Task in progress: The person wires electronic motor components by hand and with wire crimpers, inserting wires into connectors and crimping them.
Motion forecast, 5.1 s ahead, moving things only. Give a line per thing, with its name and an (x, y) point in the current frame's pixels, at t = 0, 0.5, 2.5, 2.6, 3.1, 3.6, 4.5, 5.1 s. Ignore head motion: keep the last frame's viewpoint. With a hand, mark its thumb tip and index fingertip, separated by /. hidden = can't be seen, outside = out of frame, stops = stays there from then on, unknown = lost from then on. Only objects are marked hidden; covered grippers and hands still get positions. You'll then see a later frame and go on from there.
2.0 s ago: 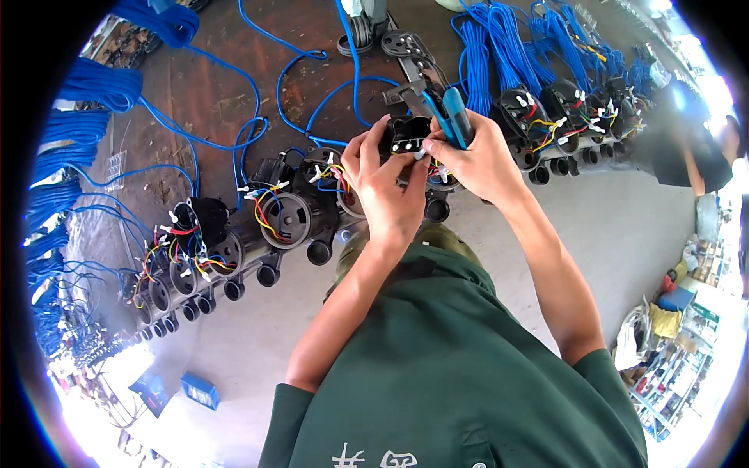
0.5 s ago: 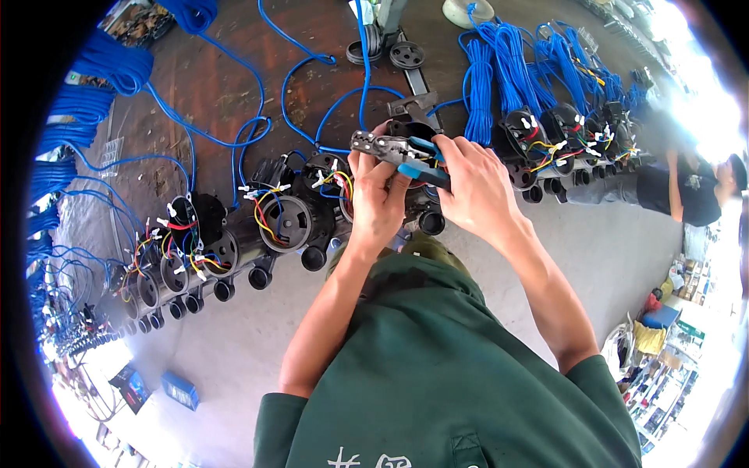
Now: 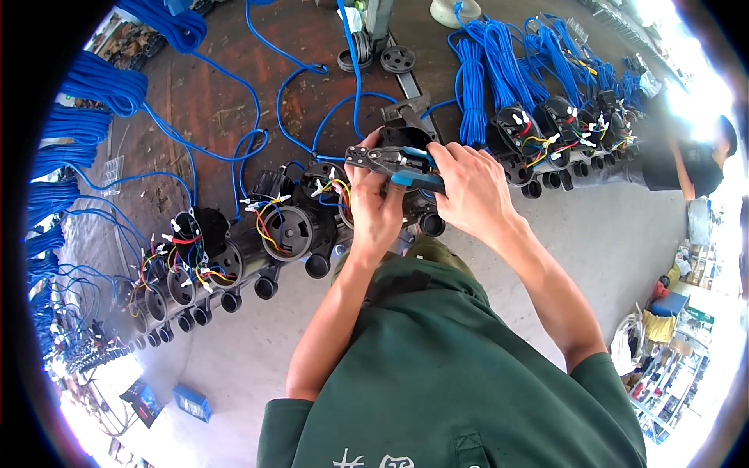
blue-handled wire crimper: (400, 166) (400, 167) (539, 155) (542, 160) (520, 139) (520, 140) (521, 136) (565, 135)
left hand: (402, 180)/(406, 159) (406, 180)/(408, 159) (508, 119)/(505, 122) (514, 122)/(514, 126) (519, 144)/(522, 146) (519, 146)/(523, 145) (528, 145)/(528, 144) (514, 130)/(499, 114)
right hand: (442, 188)/(440, 155) (441, 181)/(441, 168) (549, 182)/(546, 162) (549, 187)/(544, 162) (537, 176)/(540, 141) (545, 176)/(543, 142) (531, 163)/(530, 169) (565, 160)/(549, 162)

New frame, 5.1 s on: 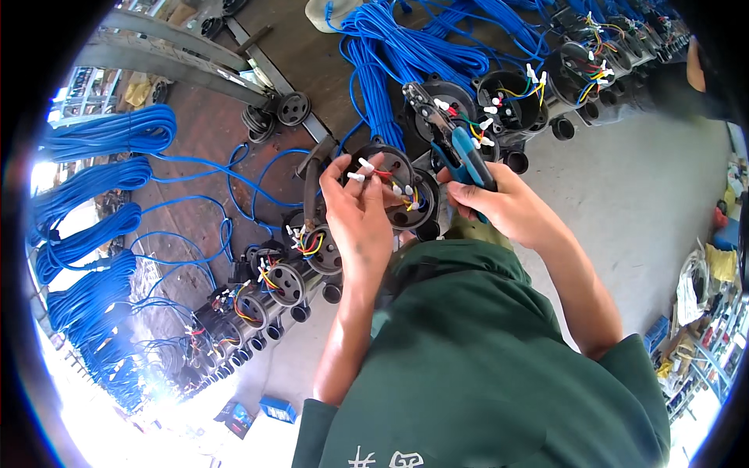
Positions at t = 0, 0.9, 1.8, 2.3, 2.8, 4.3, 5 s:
blue-handled wire crimper: (451, 140) (430, 164) (405, 178) (402, 175) (401, 172) (523, 133) (518, 114)
left hand: (369, 175)/(352, 160) (366, 176)/(368, 172) (400, 187)/(407, 192) (400, 189)/(407, 195) (403, 183)/(408, 183) (443, 105)/(438, 103) (448, 100)/(451, 102)
right hand: (447, 188)/(439, 187) (457, 210)/(452, 201) (454, 203)/(450, 163) (452, 188)/(446, 161) (433, 197)/(439, 175) (522, 165)/(520, 148) (528, 148)/(531, 128)

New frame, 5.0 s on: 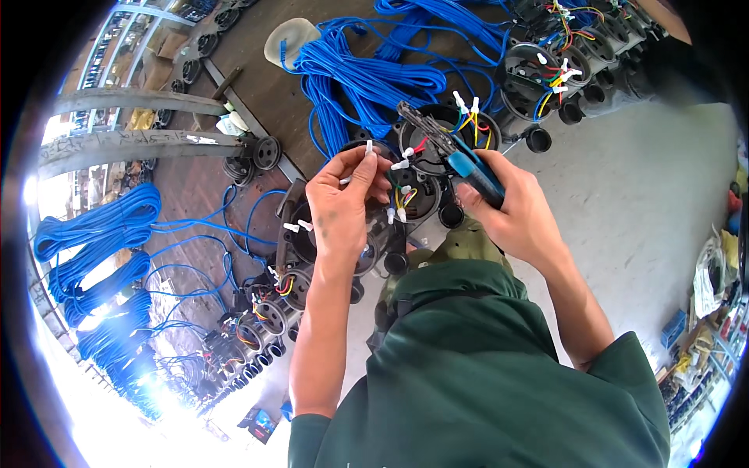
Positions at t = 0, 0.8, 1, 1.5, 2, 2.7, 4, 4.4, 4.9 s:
blue-handled wire crimper: (452, 152) (385, 163) (389, 162) (385, 160) (387, 155) (402, 141) (382, 158) (381, 159) (387, 160)
left hand: (370, 154)/(378, 152) (383, 171)/(391, 167) (384, 170)/(391, 165) (385, 170)/(393, 169) (386, 168)/(394, 167) (380, 155)/(379, 154) (385, 170)/(392, 180) (388, 172)/(396, 180) (389, 177)/(400, 180)
right hand: (461, 193)/(471, 164) (433, 190)/(435, 151) (443, 190)/(433, 142) (437, 185)/(443, 163) (444, 177)/(428, 148) (437, 177)/(437, 137) (441, 186)/(436, 149) (442, 182)/(440, 157) (446, 170)/(442, 156)

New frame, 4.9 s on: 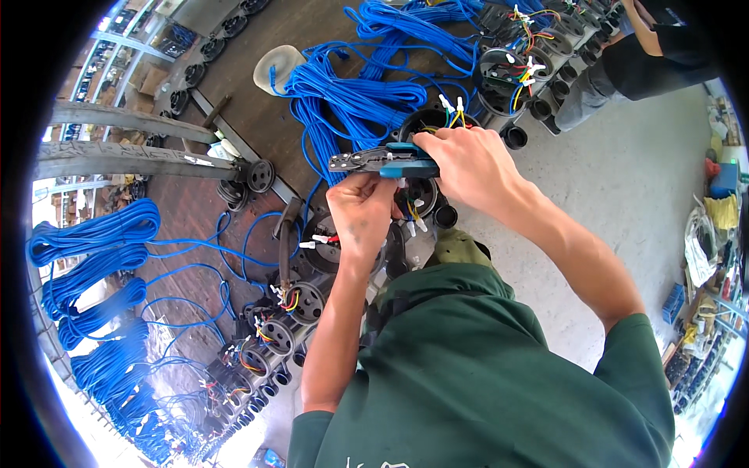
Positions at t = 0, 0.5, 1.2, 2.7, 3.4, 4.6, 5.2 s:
blue-handled wire crimper: (386, 161) (383, 152) (403, 93) (484, 132) (473, 106) (497, 119) (509, 141)
left hand: (390, 175)/(400, 178) (386, 170)/(397, 172) (383, 165)/(392, 159) (417, 189)/(409, 177) (420, 134)/(416, 136) (430, 148)/(437, 150) (415, 151)/(405, 147)
right hand: (440, 165)/(435, 153) (432, 171)/(434, 152) (421, 125)/(429, 127) (509, 150)/(490, 124) (495, 133)/(481, 115) (517, 142)/(502, 114) (529, 163)/(517, 138)

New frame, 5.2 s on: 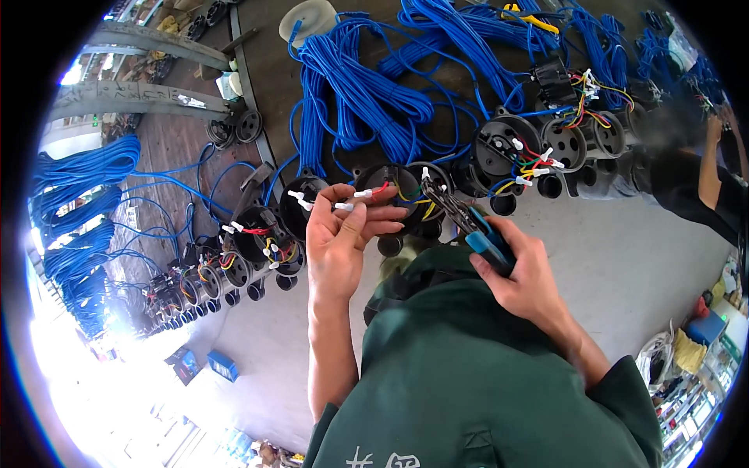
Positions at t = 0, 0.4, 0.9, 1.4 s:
blue-handled wire crimper: (470, 225) (509, 216) (517, 220) (517, 218)
black motor housing with colored wires: (398, 197) (398, 197) (420, 194) (422, 194)
left hand: (357, 199)/(356, 184) (382, 210)/(362, 194) (433, 203)/(409, 185) (407, 185)/(410, 186)
right hand: (475, 259)/(481, 226) (499, 249)/(509, 217) (507, 252)/(519, 222) (510, 251)/(521, 222)

